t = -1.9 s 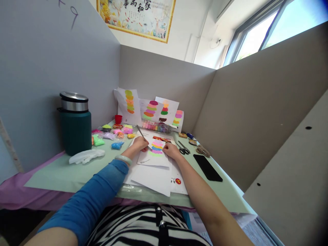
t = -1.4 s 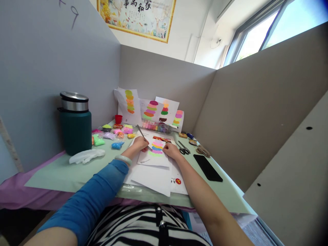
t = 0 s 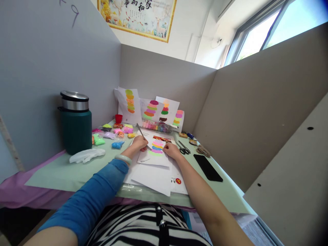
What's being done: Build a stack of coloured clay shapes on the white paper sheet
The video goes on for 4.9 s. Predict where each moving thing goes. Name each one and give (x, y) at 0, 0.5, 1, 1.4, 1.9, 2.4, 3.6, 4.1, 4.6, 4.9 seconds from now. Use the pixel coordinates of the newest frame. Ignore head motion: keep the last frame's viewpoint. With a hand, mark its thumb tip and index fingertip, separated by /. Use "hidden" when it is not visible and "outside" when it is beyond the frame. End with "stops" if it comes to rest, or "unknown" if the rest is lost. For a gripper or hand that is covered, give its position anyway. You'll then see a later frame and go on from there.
thin metal sculpting tool: (143, 136) (145, 138) (145, 138) (146, 137) (146, 137) (145, 137) (159, 138) (155, 135) stops
left hand: (148, 145)/(147, 144) (151, 146)/(150, 147) (151, 147)/(150, 148) (151, 145)/(151, 146) (151, 146)/(150, 148) (150, 146)/(149, 147) (159, 141)/(155, 148) (155, 138)/(154, 145) stops
right hand: (165, 150)/(164, 150) (165, 150)/(165, 150) (165, 150)/(165, 150) (165, 150)/(165, 150) (165, 150)/(165, 150) (165, 150)/(164, 150) (164, 149)/(165, 150) (164, 149)/(165, 150) (164, 150)/(163, 150) (166, 138)/(164, 143)

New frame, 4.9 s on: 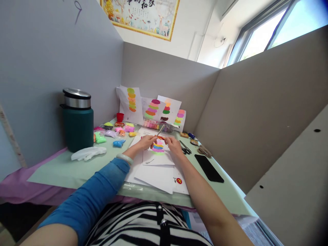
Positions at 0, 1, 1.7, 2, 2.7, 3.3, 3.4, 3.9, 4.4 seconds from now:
thin metal sculpting tool: (158, 134) (169, 138) (170, 141) (170, 141) (172, 141) (172, 140) (172, 140) (169, 141) (168, 141)
left hand: (158, 138)/(156, 144) (159, 143)/(154, 148) (153, 141)/(148, 147) (151, 145)/(148, 147) (151, 149)/(148, 148) (152, 144)/(148, 144) (153, 146)/(149, 142) (151, 150)/(150, 148) (151, 150)/(150, 148)
right hand: (167, 138)/(165, 142) (162, 139)/(162, 145) (165, 144)/(163, 147) (165, 144)/(164, 147) (168, 143)/(166, 146) (168, 142)/(166, 145) (168, 141)/(166, 144) (165, 143)/(163, 146) (164, 143)/(163, 147)

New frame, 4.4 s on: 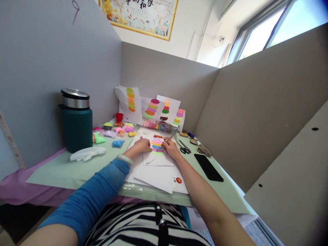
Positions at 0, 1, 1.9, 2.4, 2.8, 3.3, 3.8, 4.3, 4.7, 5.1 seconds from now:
left hand: (151, 150)/(150, 147) (151, 150)/(150, 147) (151, 150)/(150, 147) (151, 150)/(150, 147) (151, 150)/(150, 147) (151, 150)/(149, 148) (156, 146)/(153, 147) (155, 147)/(155, 147) (157, 144)/(154, 146) (159, 145)/(158, 149)

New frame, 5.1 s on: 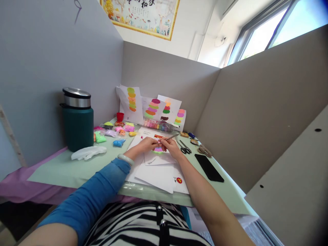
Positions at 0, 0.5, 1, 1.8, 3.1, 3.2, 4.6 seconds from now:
thin metal sculpting tool: (169, 139) (156, 127) (146, 126) (148, 134) stops
left hand: (159, 145)/(159, 149) (156, 132)/(155, 139) (152, 132)/(153, 133) (149, 139)/(146, 143) (151, 148)/(150, 148) stops
right hand: (162, 140)/(159, 143) (166, 140)/(164, 144) (166, 143)/(164, 148) stops

